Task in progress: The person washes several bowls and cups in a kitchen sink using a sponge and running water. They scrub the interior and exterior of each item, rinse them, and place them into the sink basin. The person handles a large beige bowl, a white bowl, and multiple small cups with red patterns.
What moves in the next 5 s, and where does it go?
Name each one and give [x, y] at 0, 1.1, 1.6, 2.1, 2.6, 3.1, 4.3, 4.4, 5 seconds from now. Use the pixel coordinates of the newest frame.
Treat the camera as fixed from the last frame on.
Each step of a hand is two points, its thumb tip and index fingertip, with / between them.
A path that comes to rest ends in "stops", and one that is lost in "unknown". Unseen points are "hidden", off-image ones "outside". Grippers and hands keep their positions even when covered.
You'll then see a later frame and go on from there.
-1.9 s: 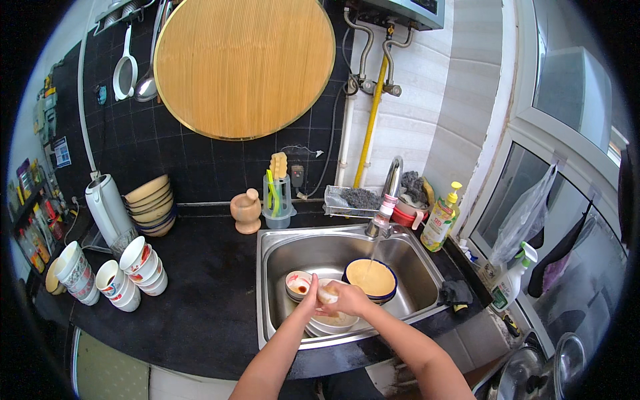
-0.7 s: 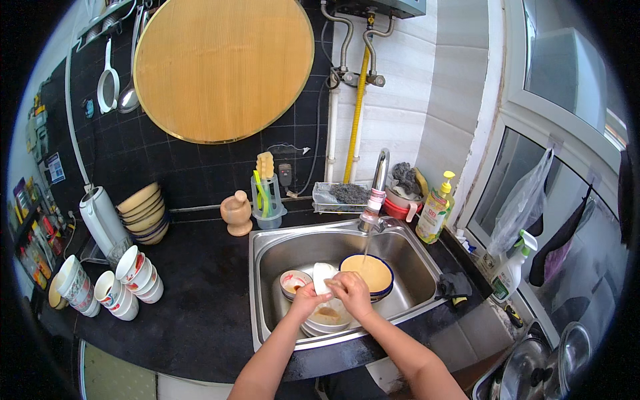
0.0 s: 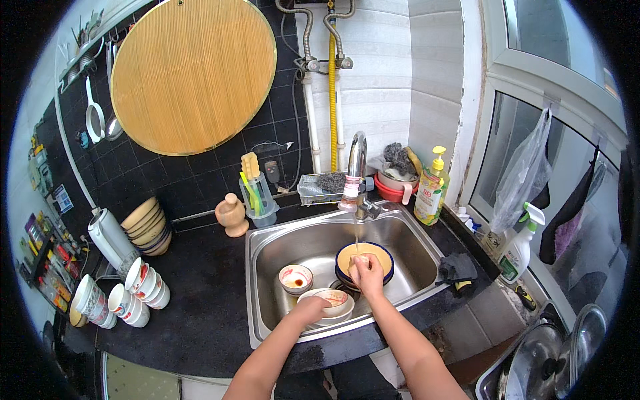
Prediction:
small white cup with red pattern: [295, 278] [294, 280] [301, 270] [311, 271] [318, 275] stops
thin tan dish sponge cloth: [360, 262] [344, 274] [320, 264] [308, 274] [316, 286] [309, 270] hidden hidden [314, 283]
left hand: [326, 315]/[331, 308] [285, 285]/[286, 289] [289, 280]/[290, 280] [302, 281]/[308, 284] [307, 283]/[312, 282] [312, 281]/[313, 274] [317, 286]/[314, 269] [318, 285]/[315, 268] [309, 282]/[312, 270]
right hand: [357, 259]/[360, 259] [343, 265]/[346, 264] [316, 267]/[317, 264] [313, 294]/[302, 278] [315, 290]/[317, 285] [314, 269]/[313, 257] [312, 278]/[303, 267] [311, 281]/[300, 269] [320, 292]/[311, 275]

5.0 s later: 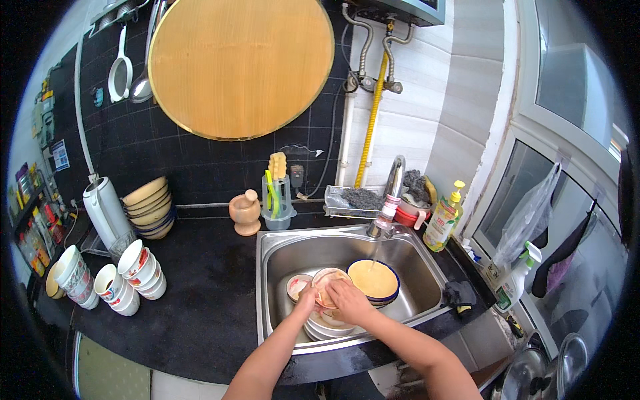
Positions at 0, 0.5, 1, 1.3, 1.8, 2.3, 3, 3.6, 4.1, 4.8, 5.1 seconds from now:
small white cup with red pattern: [329, 286] [333, 284] [333, 283] [324, 279] [334, 278] [336, 287] [340, 306] [336, 312] stops
small white cup with red pattern: [298, 287] [298, 287] [298, 287] [298, 287] [298, 287] [298, 287] [298, 287] [298, 287] [297, 289] [303, 280] [314, 282]
thin tan dish sponge cloth: [327, 294] [353, 270] [344, 262] [316, 295] [342, 301] [358, 291] [361, 282] [347, 286] [338, 290] [334, 294] [321, 287]
left hand: [318, 292]/[320, 281] [314, 274]/[330, 275] [332, 294]/[334, 280] [326, 294]/[326, 281] [336, 298]/[337, 288] [330, 309]/[330, 304] [327, 319]/[331, 316] [326, 294]/[318, 295] [288, 299]/[282, 298] [298, 283]/[294, 283] [304, 290]/[300, 287]
right hand: [331, 304]/[326, 286] [339, 267]/[335, 269] [349, 268]/[343, 266] [315, 294]/[311, 283] [345, 278]/[333, 282] [364, 278]/[361, 282] [376, 273]/[372, 273] [362, 276]/[356, 278] [348, 280]/[345, 283] [344, 283]/[343, 284] [329, 300]/[327, 283]

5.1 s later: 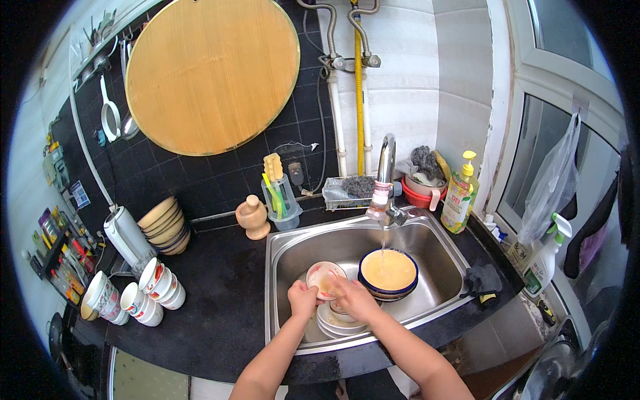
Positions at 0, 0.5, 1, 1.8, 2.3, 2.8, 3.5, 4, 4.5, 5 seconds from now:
small white cup with red pattern: [326, 279] [329, 281] [338, 284] [322, 276] [330, 276] [333, 282] [342, 281] [326, 273] [337, 280] [332, 274]
thin tan dish sponge cloth: [329, 284] [326, 287] [338, 287] [333, 283] [319, 274] [324, 296] [369, 259] [314, 286] [326, 259] [361, 264]
left hand: [315, 287]/[311, 285] [323, 293]/[321, 279] [326, 293]/[326, 275] [309, 286]/[304, 271] [327, 290]/[329, 278] [320, 283]/[331, 280] [333, 292]/[338, 277] [325, 282]/[326, 273] [340, 301]/[341, 289] [332, 291]/[334, 275]
right hand: [338, 296]/[336, 279] [330, 314]/[327, 296] [345, 298]/[341, 283] [329, 288]/[339, 295] [328, 286]/[325, 269] [325, 309]/[328, 293] [360, 254]/[354, 258] [315, 301]/[309, 288] [313, 262]/[329, 270] [361, 254]/[347, 258]

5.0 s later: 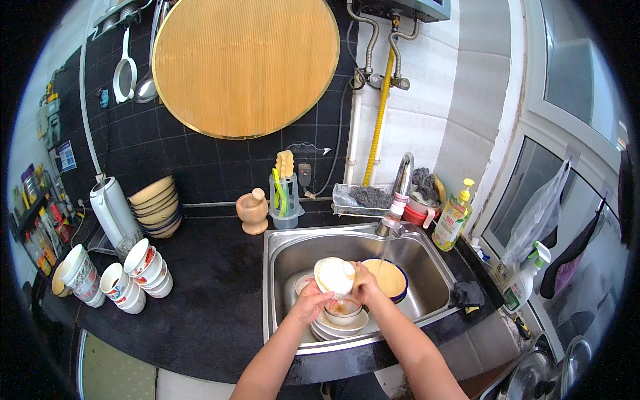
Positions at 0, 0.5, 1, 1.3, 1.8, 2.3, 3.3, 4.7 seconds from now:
small white cup with red pattern: [334, 276] [334, 276] [344, 302] stops
small white cup with red pattern: [305, 284] [305, 284] [305, 284] [305, 284] [304, 291] [307, 277] [320, 284] [323, 279]
thin tan dish sponge cloth: [356, 270] [353, 287] [357, 273] [348, 281] [343, 281] [351, 277] [317, 289] [306, 262]
left hand: [333, 292]/[335, 278] [331, 298]/[333, 288] [334, 315]/[342, 307] [313, 290]/[317, 284] [299, 300]/[297, 298] [301, 276]/[294, 265] [302, 271]/[311, 273] [302, 270]/[313, 267]
right hand: [358, 261]/[343, 263] [355, 273]/[346, 276] [361, 272]/[353, 273] [347, 282]/[343, 285] [345, 282]/[343, 285] [350, 278]/[357, 277] [319, 299]/[313, 300] [312, 279]/[311, 262]

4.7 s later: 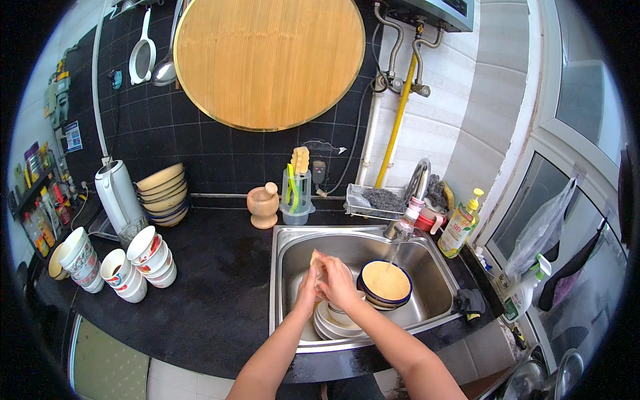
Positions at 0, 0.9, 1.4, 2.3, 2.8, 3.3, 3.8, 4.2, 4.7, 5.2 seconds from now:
small white cup with red pattern: [330, 278] [334, 278] [331, 271] [336, 274] [328, 266] [342, 285] [346, 295] [342, 292] [338, 288] [328, 265]
stack of shallow white bowls: [340, 323] [340, 323] [340, 323] [340, 323] [340, 323] [340, 323] [340, 323] [335, 325] [329, 318] [318, 293]
thin tan dish sponge cloth: [316, 260] [350, 264] [352, 254] [342, 249] [345, 282] [368, 275] [353, 294] [349, 303] [342, 300] [333, 277]
left hand: [310, 268]/[321, 266] [316, 266]/[335, 271] [327, 282]/[330, 271] [335, 288]/[336, 277] [330, 287]/[329, 280] [335, 302]/[336, 293] [336, 298]/[338, 293] [322, 318]/[313, 325] [309, 314]/[305, 313] [300, 285]/[294, 284]
right hand: [320, 278]/[321, 261] [332, 274]/[333, 265] [351, 253]/[346, 250] [346, 248]/[338, 251] [347, 269]/[346, 271] [377, 273]/[373, 273] [350, 297]/[349, 295] [353, 314]/[347, 302] [348, 307]/[345, 301] [333, 287]/[332, 276]

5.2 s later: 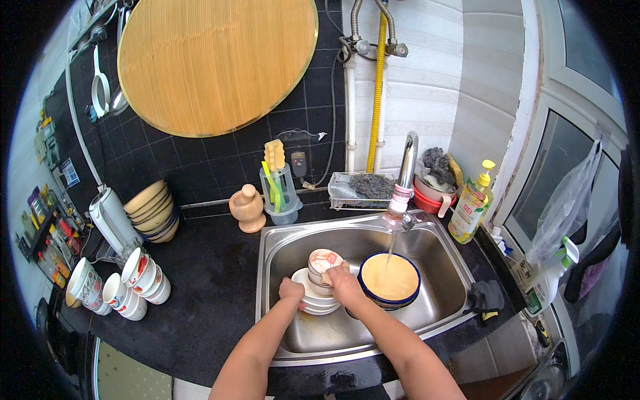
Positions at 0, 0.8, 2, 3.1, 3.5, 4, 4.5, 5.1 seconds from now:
large beige bowl with blue rim: [389, 277] [389, 277] [392, 277] [379, 277] [380, 276] [383, 276] [372, 264] [365, 262]
thin tan dish sponge cloth: [332, 276] [356, 261] [374, 281] [385, 271] [374, 273] [393, 251] [356, 290] [399, 268]
left hand: [299, 286]/[294, 285] [309, 280]/[292, 275] [360, 292]/[363, 290] [359, 278]/[366, 277] [359, 279]/[370, 278] [366, 284]/[374, 280] [352, 273]/[362, 273] [355, 276]/[339, 259]
right hand: [333, 286]/[330, 274] [365, 267]/[363, 259] [375, 282]/[381, 279] [385, 281]/[385, 271] [377, 283]/[374, 281] [394, 256]/[395, 244] [356, 291]/[357, 278] [399, 271]/[404, 266]

